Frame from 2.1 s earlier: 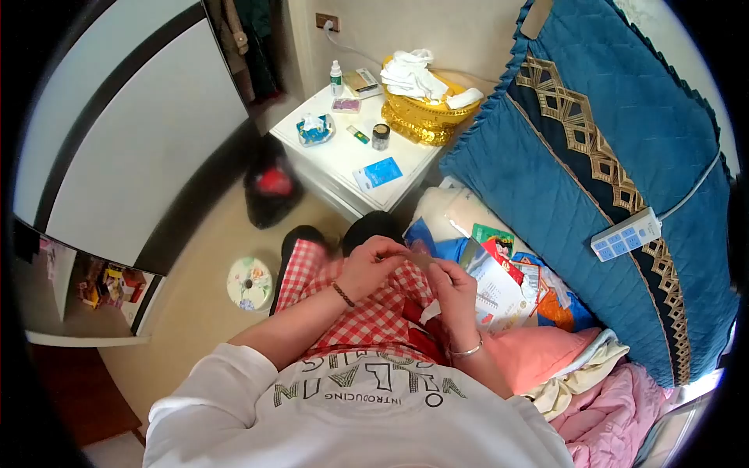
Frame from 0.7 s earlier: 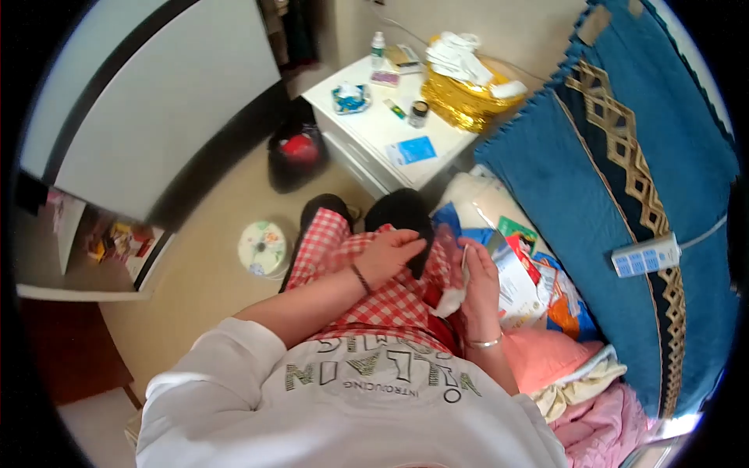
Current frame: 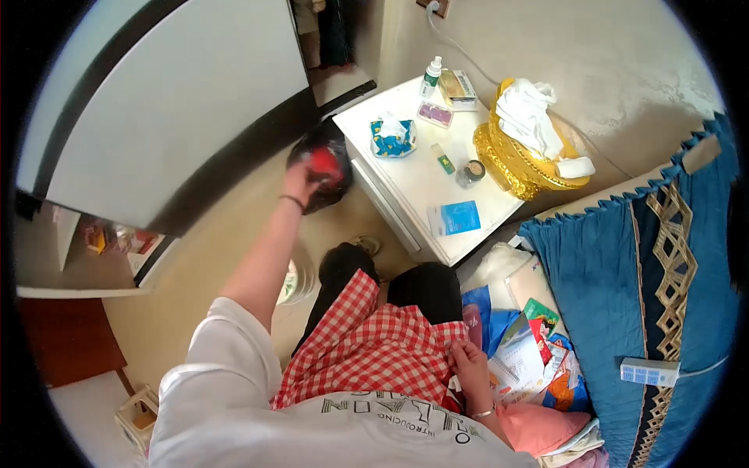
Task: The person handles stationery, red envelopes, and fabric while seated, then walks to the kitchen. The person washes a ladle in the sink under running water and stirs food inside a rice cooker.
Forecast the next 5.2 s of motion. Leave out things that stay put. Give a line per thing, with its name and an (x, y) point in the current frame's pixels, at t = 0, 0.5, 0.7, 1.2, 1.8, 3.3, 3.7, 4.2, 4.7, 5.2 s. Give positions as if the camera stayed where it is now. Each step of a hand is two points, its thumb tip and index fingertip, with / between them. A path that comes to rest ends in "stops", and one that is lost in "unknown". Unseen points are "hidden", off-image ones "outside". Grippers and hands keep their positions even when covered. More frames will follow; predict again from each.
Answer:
crumpled white tissue: (454, 384) (458, 376) (458, 377) (474, 350) (464, 364) (461, 356) (461, 357) (462, 357) hidden hidden
green illustrated packet: (542, 316) (542, 316) (542, 316) (542, 316) (546, 318) (547, 336) (547, 336) (548, 328) (524, 368) (500, 373)
left hand: (311, 168)/(319, 164) (302, 150)/(301, 151) (314, 169)/(320, 172) (465, 347)/(470, 344) (456, 366)/(456, 364) (453, 360)/(452, 360) (451, 359)/(452, 359) (454, 360)/(454, 359) (482, 375)/(489, 368) (490, 373)/(489, 361)
right hand: (454, 344)/(448, 351) (455, 336)/(449, 342) (457, 335)/(450, 340) (501, 343)/(500, 331) (533, 317)/(545, 309) (516, 307)/(535, 298) (541, 348)/(544, 348) (553, 340)/(557, 337) (537, 367)/(540, 354) (504, 376)/(505, 366)

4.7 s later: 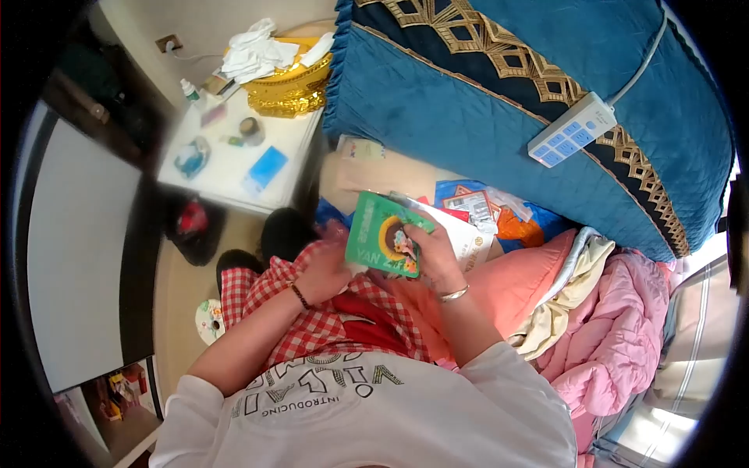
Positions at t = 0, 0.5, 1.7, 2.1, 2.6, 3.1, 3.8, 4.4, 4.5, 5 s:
green illustrated packet: (389, 236) (358, 259) (426, 180) stops
spiral-bound desk calendar: (414, 264) (414, 264) (414, 264) (410, 262) (416, 264) (424, 245) (429, 257) (436, 286) stops
white booklet with landscape picture: (459, 239) (459, 239) (459, 239) (459, 239) (459, 239) (459, 239) (459, 239) (459, 239) (459, 239) (419, 244)
left hand: (350, 271)/(357, 261) (346, 265)/(348, 255) (332, 259)/(337, 259) (337, 264)/(340, 263) (334, 271)/(337, 270) (333, 269)/(335, 266) (374, 263)/(385, 224) (378, 283)/(392, 271) (376, 285)/(390, 270) (372, 286)/(391, 273)
right hand: (408, 225)/(405, 211) (367, 257)/(366, 248) (445, 197)/(451, 192) (413, 265)/(418, 249) (418, 261)/(430, 250) (444, 232)/(453, 220) (442, 269)/(450, 254) (438, 238)/(442, 235) (425, 231)/(431, 221) (423, 245)/(434, 227)

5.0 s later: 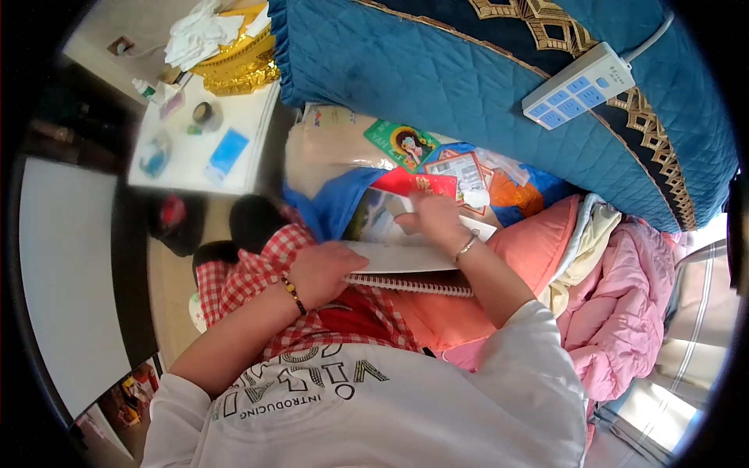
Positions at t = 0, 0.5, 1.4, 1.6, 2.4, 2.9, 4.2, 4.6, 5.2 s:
spiral-bound desk calendar: (407, 281) (406, 288) (407, 288) (410, 289) (408, 289) (419, 292) (423, 304) (410, 224) (394, 226)
white booklet with landscape picture: (398, 220) (404, 234) (418, 245) (417, 250) (425, 252) (411, 255) (412, 278) (416, 183) (356, 179)
red envelope with rounded open flap: (394, 181) (398, 203) (387, 223) (381, 227) (443, 147) (423, 208) (423, 208) hidden hidden
red envelope with gold characters: hidden hidden hidden hidden (402, 227) (395, 230) (401, 197) (417, 153) (399, 189)
white rounded card: hidden hidden hidden hidden (369, 225) (369, 225) (416, 181) (444, 147) (430, 173)
blue fabric bag: (331, 201) (335, 210) (319, 191) stops
left hand: (342, 277)/(363, 261) (343, 289)/(362, 271) (373, 274)/(377, 259) (372, 274)/(377, 259) (371, 276)/(376, 262) (363, 291)/(380, 267) (363, 304)/(380, 286) (348, 206)/(352, 183) (348, 230)/(346, 203)
right hand: (402, 222)/(414, 199) (405, 242)/(419, 228) (414, 231)/(416, 224) (398, 215)/(405, 206) (462, 155)/(466, 150) (403, 242)/(411, 234) (429, 191)/(432, 183) (455, 164)/(456, 153) (443, 191)/(447, 187)

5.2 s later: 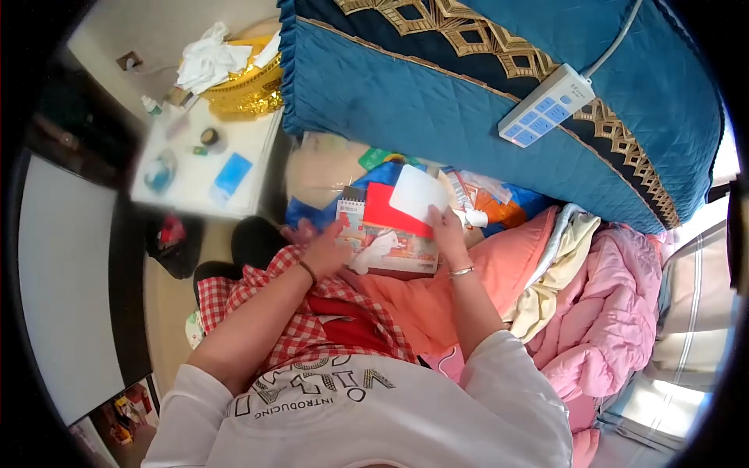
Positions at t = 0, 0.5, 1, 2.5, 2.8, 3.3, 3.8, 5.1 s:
red envelope with gold characters: (392, 209) (390, 199) (390, 199) (390, 199) (390, 199) (399, 189) (298, 271) (294, 286)
white rounded card: (419, 194) (392, 206) (301, 257) (163, 218) stops
left hand: (347, 246)/(344, 223) (321, 264)/(304, 221) (252, 282)/(251, 274) (159, 246)/(162, 246) (189, 246)/(190, 241) (232, 257)/(237, 249) (294, 278)/(302, 261) (304, 311)/(283, 254)
right hand: (432, 210)/(435, 206) (404, 229)/(396, 211) (321, 288)/(314, 281) (261, 269)/(264, 263) (339, 241)/(341, 232) (414, 199)/(409, 188) (336, 266)/(318, 248) (319, 275)/(310, 267)

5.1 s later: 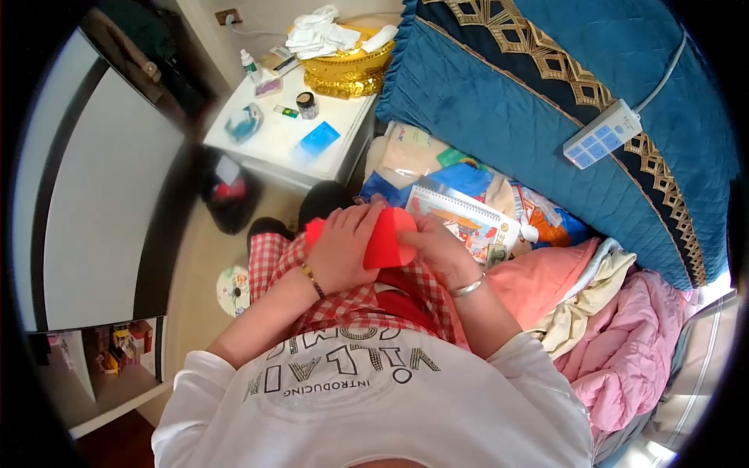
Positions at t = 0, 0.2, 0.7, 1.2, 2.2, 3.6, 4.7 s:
red envelope with gold characters: (372, 239) (368, 250) (362, 233) (335, 244) (350, 228) (336, 193) (352, 208)
left hand: (375, 264)/(377, 201) (370, 274)/(382, 212) (353, 257)/(347, 196) (345, 258)/(302, 203) (350, 228)/(340, 193) (296, 200)/(286, 169) (323, 232)/(328, 219)
right hand: (398, 233)/(389, 227) (383, 243)/(376, 237) (383, 227)/(387, 217) (361, 247)/(364, 243) (385, 201)/(385, 194) (385, 227)/(375, 218) (397, 204)/(391, 184)

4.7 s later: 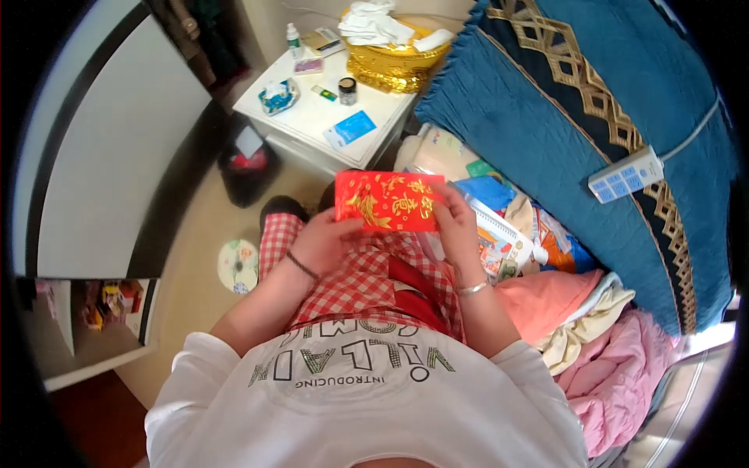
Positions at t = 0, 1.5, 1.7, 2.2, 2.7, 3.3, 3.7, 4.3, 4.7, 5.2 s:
crumpled white tissue: (463, 243) (463, 243) (463, 243) (463, 243) (463, 243) (463, 243) (463, 243) (474, 244) (485, 255) (485, 255)
red envelope with gold characters: (389, 201) (388, 207) (389, 207) (382, 203) (433, 176) (466, 157) (466, 155) (466, 155) (466, 155) hidden
left hand: (356, 220)/(362, 208) (363, 225)/(370, 221) (363, 227)/(371, 221) (362, 229)/(368, 218) (382, 206)/(385, 198) (389, 217)/(393, 213) (388, 218)/(393, 214) (385, 221)/(390, 217) stops
right hand: (434, 205)/(430, 185) (409, 219)/(398, 221) (404, 224)/(395, 227) (398, 229)/(390, 228) (437, 197)/(429, 202) (452, 156)/(446, 157) (490, 207)/(492, 207) (488, 238)/(494, 228) (515, 217)/(515, 216) (504, 273)/(520, 261)

